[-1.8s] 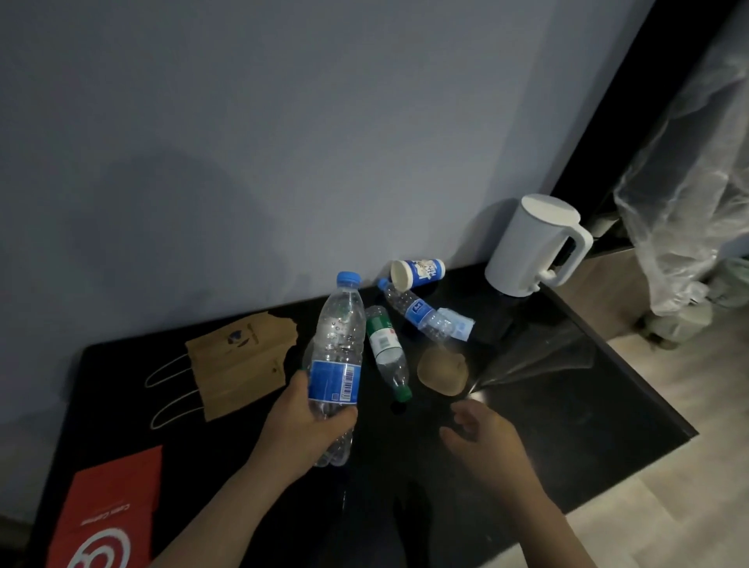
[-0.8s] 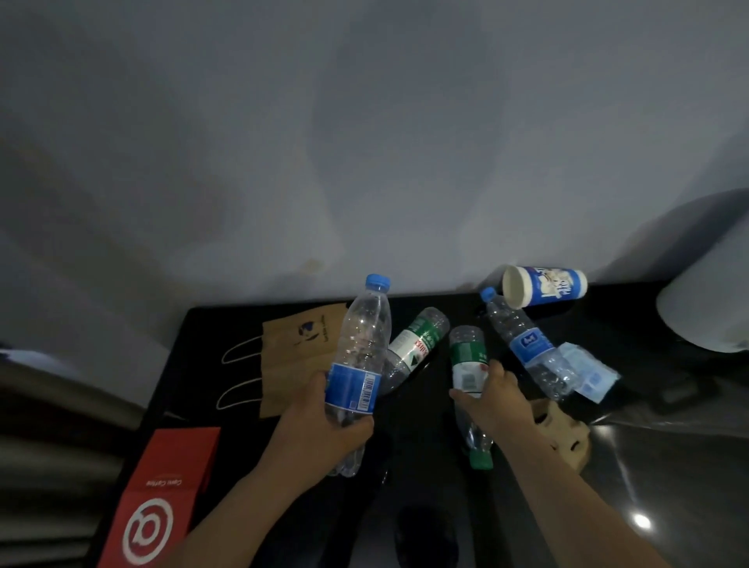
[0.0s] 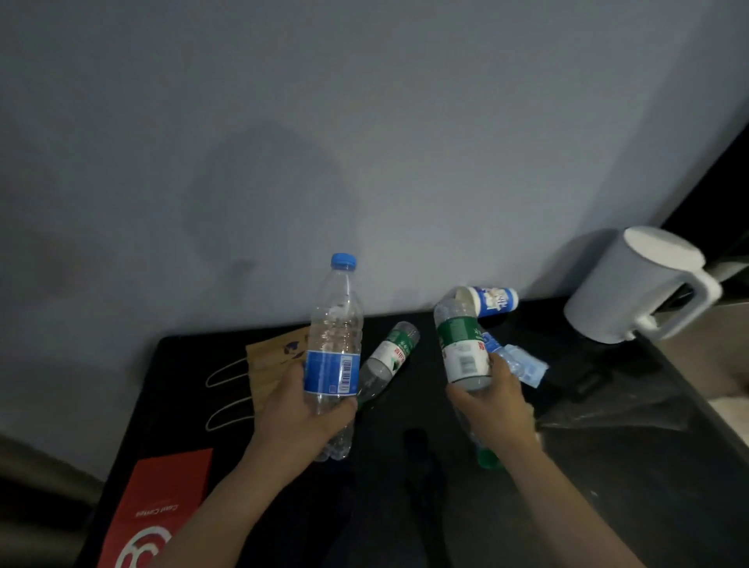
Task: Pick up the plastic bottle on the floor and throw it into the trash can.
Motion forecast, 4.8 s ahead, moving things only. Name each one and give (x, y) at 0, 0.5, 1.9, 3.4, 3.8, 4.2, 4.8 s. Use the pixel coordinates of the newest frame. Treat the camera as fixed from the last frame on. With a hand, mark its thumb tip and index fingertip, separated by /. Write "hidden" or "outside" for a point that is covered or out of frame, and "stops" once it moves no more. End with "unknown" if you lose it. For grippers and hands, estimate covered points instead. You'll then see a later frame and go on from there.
clear bottle with blue label and cap: (335, 356) (549, 295) hidden hidden outside outside outside
clear bottle with green and white label: (467, 369) outside hidden hidden hidden outside outside
left hand: (358, 401)/(336, 369) (570, 400)/(546, 319) unknown
right hand: (444, 387)/(480, 359) outside unknown

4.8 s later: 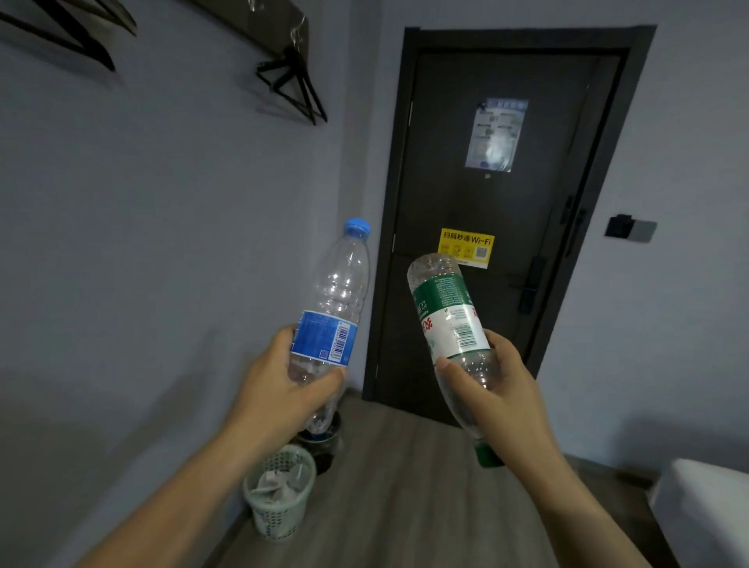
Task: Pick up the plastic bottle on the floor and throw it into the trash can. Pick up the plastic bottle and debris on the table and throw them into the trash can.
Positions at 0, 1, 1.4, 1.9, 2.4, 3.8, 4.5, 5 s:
clear bottle with blue label and cap: (329, 326) (341, 273) (322, 291) (318, 336) (314, 392) (301, 420) (303, 411) (307, 353)
clear bottle with green and white label: (456, 350) (392, 273) (364, 290) (357, 322) (350, 361) (328, 407) (326, 400) (325, 357)
left hand: (344, 371)/(325, 336) (345, 291)/(339, 280) (327, 301)/(319, 296) (324, 339)/(313, 340) (320, 388)/(306, 395) (304, 422)/(295, 423) (306, 413)/(299, 413) (306, 344)/(296, 349)
right hand: (444, 362)/(471, 337) (388, 282)/(394, 277) (362, 296)/(369, 295) (353, 326)/(360, 326) (347, 364)/(352, 364) (331, 414)/(334, 406) (331, 405)/(328, 397) (332, 346)/(331, 344)

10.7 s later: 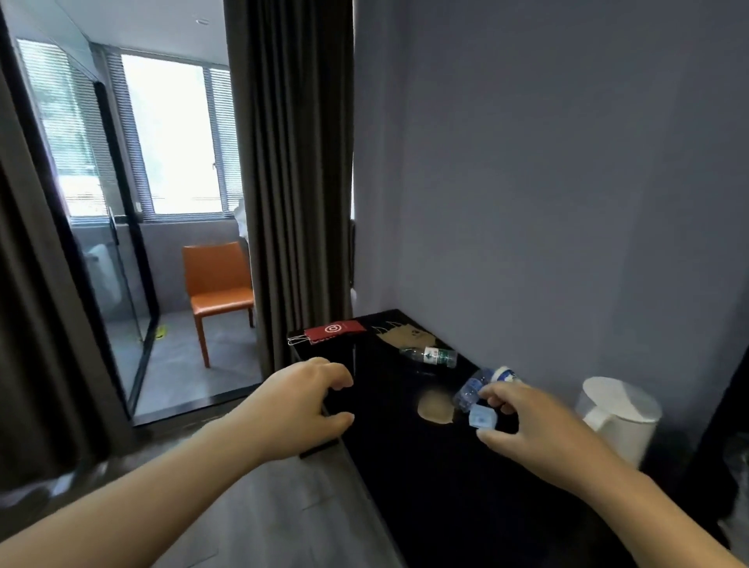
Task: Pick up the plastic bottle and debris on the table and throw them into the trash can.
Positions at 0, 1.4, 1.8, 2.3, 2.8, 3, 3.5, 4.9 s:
clear bottle with blue PURE label: (474, 389) (474, 389) (474, 389) (474, 389) (473, 387) (465, 377) (420, 367) (406, 379)
small light blue packet: (482, 417) (482, 417) (482, 417) (482, 417) (482, 417) (482, 417) (479, 413) (438, 402)
left hand: (360, 410)/(363, 375) (394, 341)/(401, 335) (419, 358)/(423, 355) (465, 380)/(459, 377) (478, 395)/(468, 381) (470, 383)/(463, 372) (420, 373)/(422, 363) (405, 386)/(410, 373)
right hand: (475, 428)/(470, 393) (434, 374)/(447, 367) (463, 394)/(478, 393) (469, 408)/(483, 408) (470, 408)/(486, 410) (456, 399)/(482, 403) (461, 411)/(486, 407) (416, 398)/(453, 392)

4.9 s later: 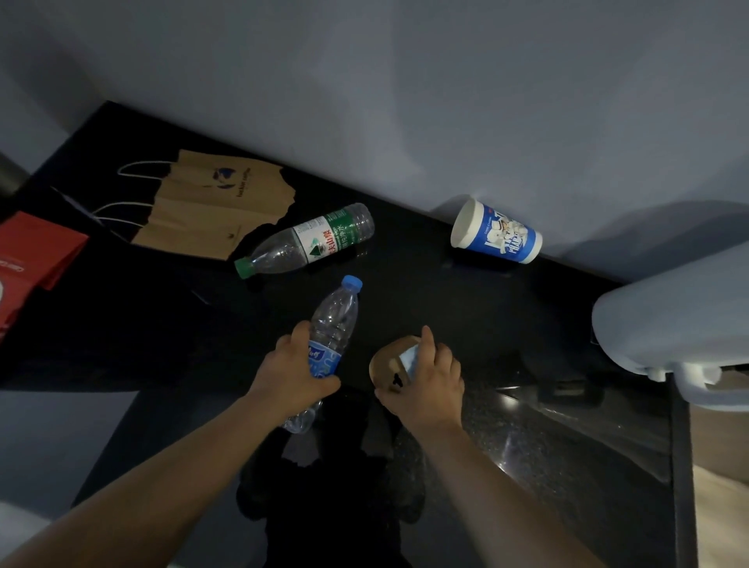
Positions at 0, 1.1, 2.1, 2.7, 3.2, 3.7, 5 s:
clear bottle with blue PURE label: (323, 354) (600, 405) hidden hidden hidden hidden hidden
small light blue packet: (411, 360) outside hidden hidden hidden hidden hidden
brown cardboard cup holder: (396, 365) outside hidden hidden hidden hidden hidden
left hand: (339, 384)/(314, 325) (606, 459)/(629, 366) unknown
right hand: (374, 387)/(430, 326) outside unknown

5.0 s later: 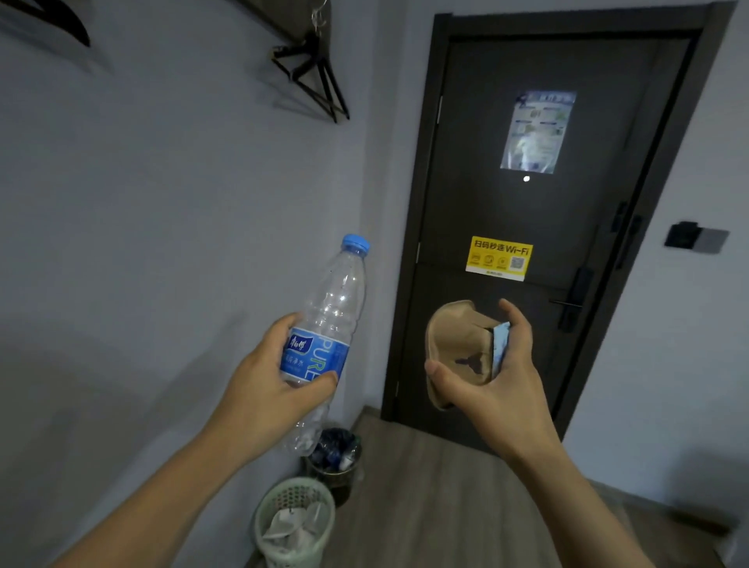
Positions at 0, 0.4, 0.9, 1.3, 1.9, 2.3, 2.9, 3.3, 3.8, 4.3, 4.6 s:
clear bottle with blue PURE label: (320, 345) (315, 290) (292, 311) (277, 354) (272, 444) (277, 487) (273, 508) (276, 497) (308, 460) (333, 450) (333, 447)
small light blue packet: (500, 347) (423, 297) (367, 314) (333, 356) (318, 437) (319, 478) (295, 500) (292, 495) (292, 495) (292, 495) hidden
brown cardboard cup holder: (460, 354) (391, 291) (347, 304) (325, 342) (311, 426) (313, 469) (289, 490) (301, 481) hidden hidden hidden
left hand: (338, 379)/(311, 315) (322, 309)/(310, 276) (300, 323)/(286, 300) (289, 360)/(268, 346) (283, 446)/(258, 439) (287, 487)/(262, 481) (284, 509)/(260, 503) (286, 498)/(264, 491) (318, 459)/(303, 459) (338, 452)/(325, 453) (339, 450)/(324, 448)
right hand: (429, 366)/(503, 292) (373, 301)/(414, 258) (337, 312)/(359, 283) (321, 346)/(324, 328) (307, 428)/(308, 415) (309, 471)/(313, 460) (290, 492)/(295, 475) (310, 482)/(309, 475) (345, 454)/(345, 451) (364, 454)/(364, 452) (368, 457)/(368, 454)

